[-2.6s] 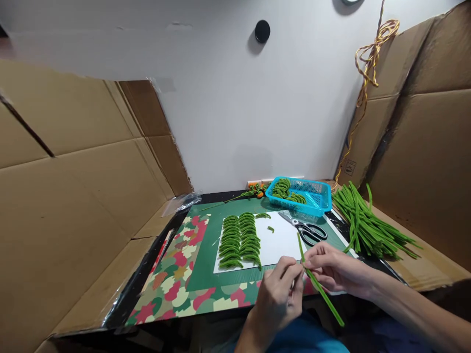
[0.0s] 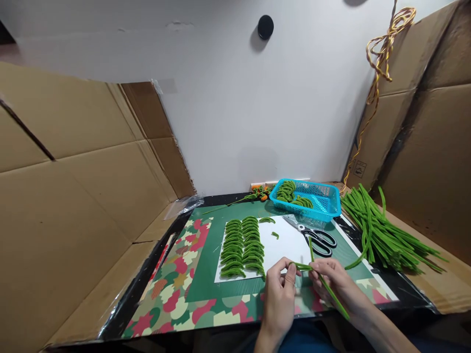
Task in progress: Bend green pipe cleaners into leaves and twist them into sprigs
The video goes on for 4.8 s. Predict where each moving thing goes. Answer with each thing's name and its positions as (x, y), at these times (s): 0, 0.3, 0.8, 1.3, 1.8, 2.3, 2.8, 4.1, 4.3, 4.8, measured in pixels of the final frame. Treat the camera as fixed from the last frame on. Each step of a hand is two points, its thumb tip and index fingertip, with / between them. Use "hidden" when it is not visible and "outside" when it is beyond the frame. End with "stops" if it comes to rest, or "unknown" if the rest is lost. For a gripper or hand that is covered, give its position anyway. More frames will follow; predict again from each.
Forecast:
green pipe cleaner: (311, 269) (308, 270) (309, 259) (321, 251) (308, 260) (296, 269) (296, 259) (297, 260) (298, 264) (298, 268)
left hand: (298, 262)/(297, 277) (291, 257)/(291, 279) (293, 260)/(297, 278) (305, 268)/(306, 289) (293, 257)/(301, 265) (290, 255)/(297, 267) (296, 258)/(299, 258) (302, 264)/(306, 277) (308, 268)/(310, 277) (312, 279)/(306, 293)
right hand: (308, 261)/(315, 280) (304, 263)/(309, 281) (311, 255)/(314, 267) (323, 249)/(322, 249) (309, 263)/(309, 264) (298, 272)/(298, 277) (294, 262)/(292, 278) (295, 256)/(299, 270) (299, 255)/(301, 269) (296, 261)/(299, 273)

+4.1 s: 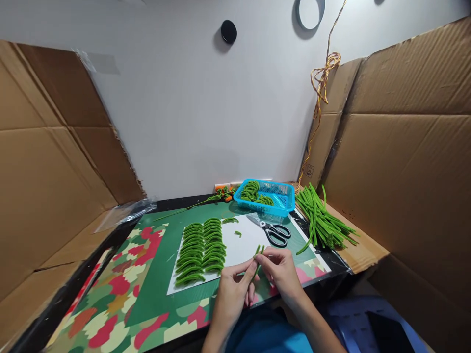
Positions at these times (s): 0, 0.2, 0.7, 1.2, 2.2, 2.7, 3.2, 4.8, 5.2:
green pipe cleaner: (257, 260) (258, 264) (258, 268) (258, 275) (258, 272) (258, 273) (258, 277) (254, 275) (254, 272)
left hand: (261, 263)/(265, 275) (266, 266)/(269, 275) (270, 276)/(265, 291) (268, 274)/(266, 290) (261, 267)/(263, 283) (262, 268)/(263, 277) (261, 268)/(261, 276) (256, 267)/(256, 277) (261, 269)/(260, 280)
right hand: (255, 256)/(259, 270) (258, 255)/(261, 269) (256, 262)/(259, 273) (257, 268)/(258, 278) (264, 264)/(266, 277) (269, 260)/(269, 254) (264, 265)/(264, 261) (262, 270)/(258, 267) (264, 272)/(261, 257)

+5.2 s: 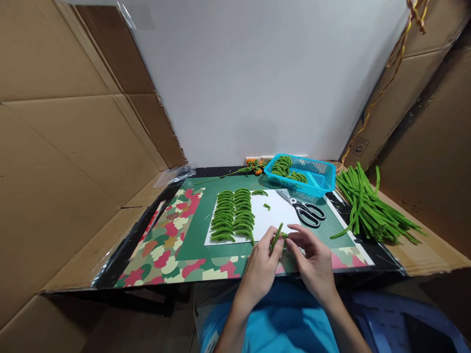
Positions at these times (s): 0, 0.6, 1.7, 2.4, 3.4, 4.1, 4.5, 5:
green pipe cleaner: (277, 239) (279, 240) (280, 248) (278, 245) (274, 244) (272, 244) (276, 247) (270, 248)
left hand: (285, 238)/(283, 247) (286, 241)/(285, 250) (291, 250)/(289, 256) (291, 245)/(291, 249) (284, 241)/(285, 248) (280, 241)/(282, 247) (285, 245)/(289, 247) (280, 243)/(278, 252)
right hand: (288, 241)/(286, 227) (290, 238)/(286, 232) (288, 237)/(294, 257) (295, 236)/(285, 228) (290, 245)/(290, 237) (284, 249)/(283, 249) (285, 243)/(285, 254) (289, 249)/(281, 251)

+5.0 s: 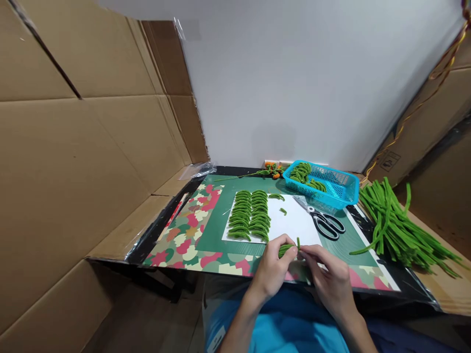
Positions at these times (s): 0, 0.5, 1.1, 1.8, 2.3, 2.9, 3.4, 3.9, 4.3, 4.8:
left hand: (298, 246)/(296, 255) (299, 249)/(292, 257) (301, 243)/(296, 248) (300, 246)/(298, 252) (300, 244)/(299, 253) (301, 243)/(299, 250) (299, 244)/(298, 254) (298, 241)/(296, 246) stops
right hand: (307, 254)/(298, 253) (310, 255)/(295, 257) (305, 248)/(300, 250) (302, 262)/(298, 261) (306, 257)/(304, 261) (302, 245)/(300, 249) (301, 244)/(299, 246) (300, 243)/(296, 243) (301, 247)/(298, 233) (306, 249)/(294, 240)

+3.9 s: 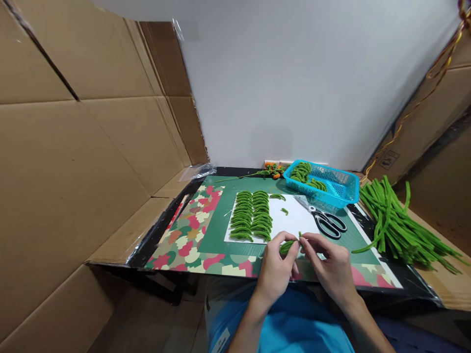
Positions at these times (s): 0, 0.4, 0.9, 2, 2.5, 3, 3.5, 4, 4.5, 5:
green pipe cleaner: (288, 247) (289, 245) (287, 245) (290, 252) (293, 245) (295, 252) (295, 251) (295, 250) (307, 247) (291, 249)
left hand: (301, 241)/(299, 246) (301, 241)/(301, 243) (300, 239)/(298, 245) (308, 248)/(303, 254) (302, 240)/(306, 244) (305, 244)/(303, 260) (304, 256)/(313, 254) (310, 248)/(305, 256) (302, 256)/(309, 256) (308, 242)/(301, 256)
right hand: (303, 242)/(299, 242) (304, 247)/(301, 233) (309, 248)/(297, 239) (310, 253)/(304, 262) (306, 234)/(320, 250) (304, 251)/(320, 267) (306, 240)/(321, 257) (313, 252)/(321, 263) (309, 241)/(325, 262) (313, 243)/(310, 246)

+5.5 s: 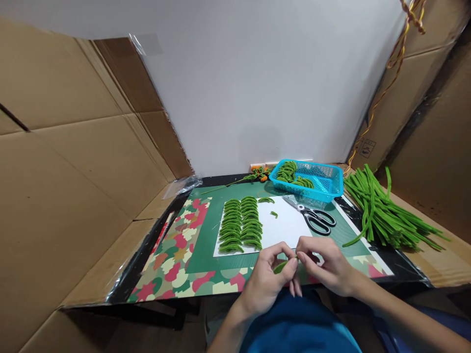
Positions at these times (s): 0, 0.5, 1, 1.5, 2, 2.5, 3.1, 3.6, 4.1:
green pipe cleaner: (280, 267) (282, 253) (282, 252) (282, 251) (283, 261) (281, 259) (284, 263) (292, 244) (289, 248)
left hand: (300, 259)/(297, 268) (290, 244)/(293, 260) (291, 252)/(297, 260) (295, 241)/(298, 254) (295, 251)/(298, 257) (298, 248)/(297, 258) (298, 253)/(298, 263) (294, 245)/(300, 260) (295, 249)/(298, 265)
right hand: (298, 254)/(305, 269) (295, 247)/(296, 258) (292, 242)/(305, 259) (297, 243)/(301, 255) (291, 243)/(303, 260) (300, 247)/(302, 257) (296, 247)/(308, 265) (300, 230)/(309, 247) (296, 233)/(305, 253)

